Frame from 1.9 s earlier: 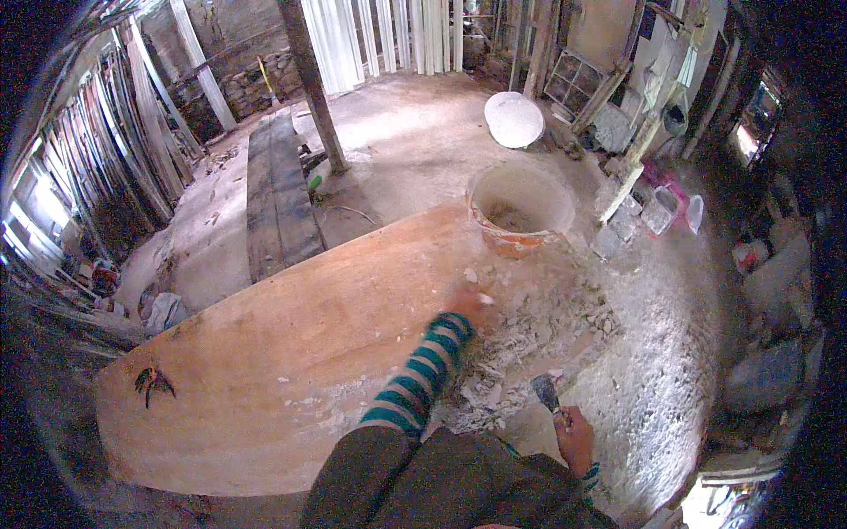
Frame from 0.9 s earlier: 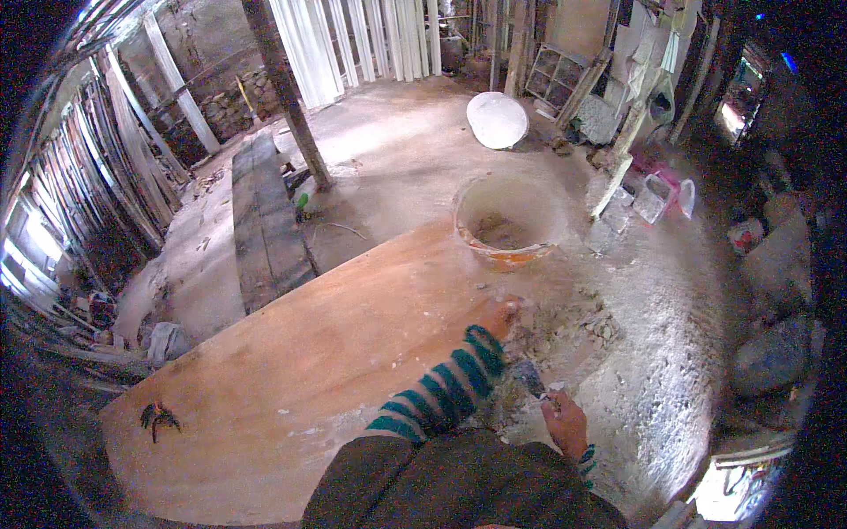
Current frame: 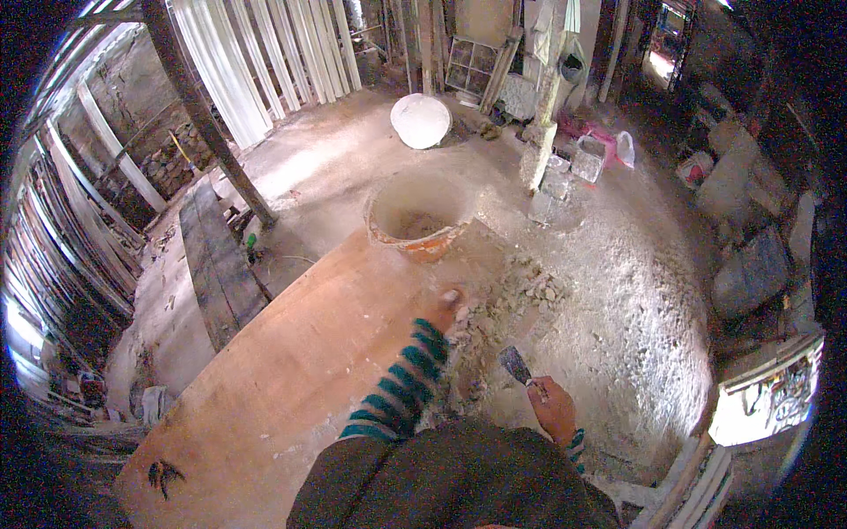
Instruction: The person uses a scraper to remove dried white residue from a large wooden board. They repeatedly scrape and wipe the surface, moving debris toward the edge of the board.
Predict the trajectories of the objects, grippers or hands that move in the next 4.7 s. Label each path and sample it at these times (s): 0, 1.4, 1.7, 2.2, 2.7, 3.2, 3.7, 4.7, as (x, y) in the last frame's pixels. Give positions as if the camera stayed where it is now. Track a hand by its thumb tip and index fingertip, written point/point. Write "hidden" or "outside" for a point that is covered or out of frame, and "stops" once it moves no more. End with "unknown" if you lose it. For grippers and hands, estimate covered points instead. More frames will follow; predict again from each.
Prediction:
metal scraper with dark blade: (521, 372) (380, 458) (361, 461) (361, 463) (357, 460) (335, 458) (320, 454) (322, 433)
small scraper with white handle: (453, 298) (297, 508) (327, 501) (313, 505) (310, 506) (300, 508) (268, 500) (276, 498)
pile of white plaster debris: (500, 315) (451, 360) (451, 360) (451, 360) (437, 371) (429, 378) (417, 387) (428, 385)
left hand: (460, 300)/(463, 297) (297, 506)/(293, 504) (330, 507)/(320, 497) (314, 502)/(310, 498) (314, 503)/(309, 501) (301, 505)/(299, 503) (273, 499)/(269, 495) (281, 499)/(271, 490)
right hand: (534, 393)/(539, 385) (402, 467)/(401, 455) (374, 468)/(378, 462) (376, 471)/(381, 463) (368, 465)/(373, 459) (350, 465)/(358, 459) (332, 466)/(338, 460) (331, 446)/(341, 441)

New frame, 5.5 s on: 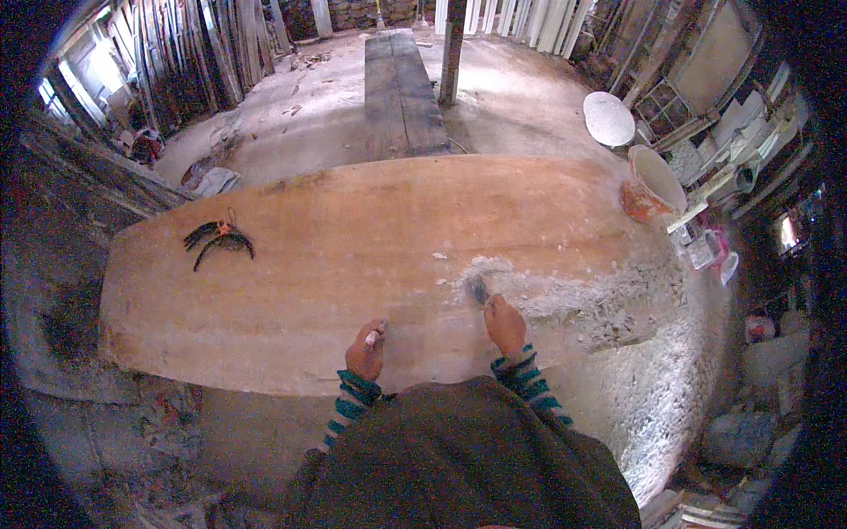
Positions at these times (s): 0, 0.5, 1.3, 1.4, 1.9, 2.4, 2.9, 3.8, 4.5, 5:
metal scraper with dark blade: (480, 292) (469, 301) (462, 318) (453, 302) (452, 282) (447, 292) (439, 312) (518, 354) (547, 338) (552, 328)
small scraper with white handle: (376, 335) (375, 329) (375, 330) (376, 332) (376, 331) (374, 332) (370, 333) (490, 273) (534, 266) (406, 261)
pile of white plaster debris: (582, 294) (583, 294) (579, 294) (578, 295) (579, 294) (576, 294) (574, 295) (569, 285) (610, 293) (604, 297)
left hand: (381, 335)/(380, 325) (383, 330)/(381, 323) (382, 332)/(379, 322) (383, 332)/(380, 324) (381, 332)/(380, 322) (380, 332)/(379, 325) (380, 333)/(376, 328) (489, 283)/(491, 277) (525, 264)/(526, 258) (408, 270)/(403, 260)
right hand: (491, 315)/(496, 313) (478, 318)/(483, 315) (472, 334)/(478, 330) (464, 320)/(471, 316) (460, 297)/(467, 294) (459, 309)/(464, 305) (450, 324)/(456, 322) (519, 375)/(526, 371) (552, 360)/(555, 355) (565, 346)/(565, 339)

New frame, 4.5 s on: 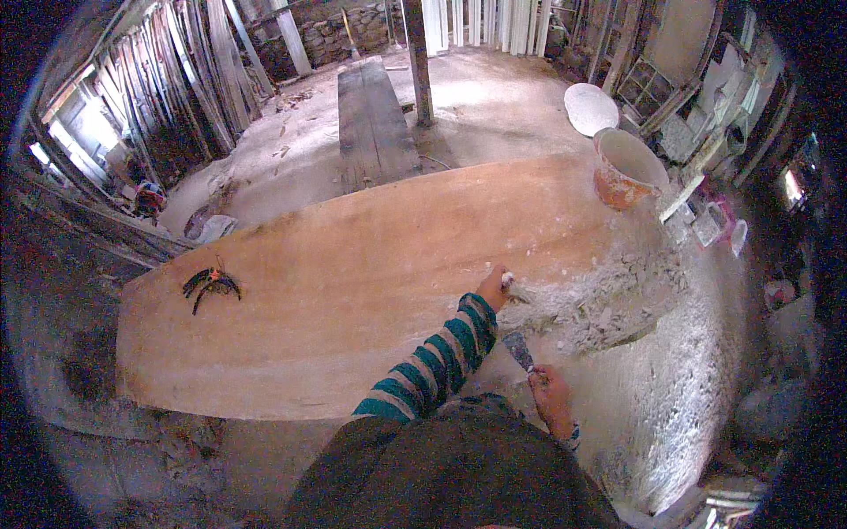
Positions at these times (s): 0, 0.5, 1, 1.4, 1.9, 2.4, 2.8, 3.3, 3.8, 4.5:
metal scraper with dark blade: (523, 356) (527, 344) (575, 317) (573, 335) (588, 344) (585, 341) (535, 373) (526, 363) (523, 352) (519, 346)
small scraper with white handle: (508, 282) (380, 291) (435, 282) (455, 256) (423, 245) (551, 270) (395, 304) (398, 365) (405, 356) (408, 354)
pile of white plaster debris: (589, 299) (584, 304) (586, 297) (595, 295) (602, 301) (613, 289) (584, 305) stops
left hand: (498, 281)/(500, 274) (382, 300)/(378, 290) (437, 281)/(439, 278) (458, 262)/(450, 258) (415, 247)/(415, 242) (548, 273)/(552, 264) (406, 306)/(404, 292) (404, 365)/(401, 360) (412, 358)/(405, 357) (412, 359)/(409, 357)
right hand: (530, 377)/(535, 372) (543, 362)/(544, 354) (583, 337)/(586, 330) (580, 355)/(584, 348) (589, 363)/(594, 355) (593, 365)/(597, 357) (549, 384)/(551, 377) (536, 374)/(540, 370) (534, 371)/(539, 372) (524, 357)/(530, 359)

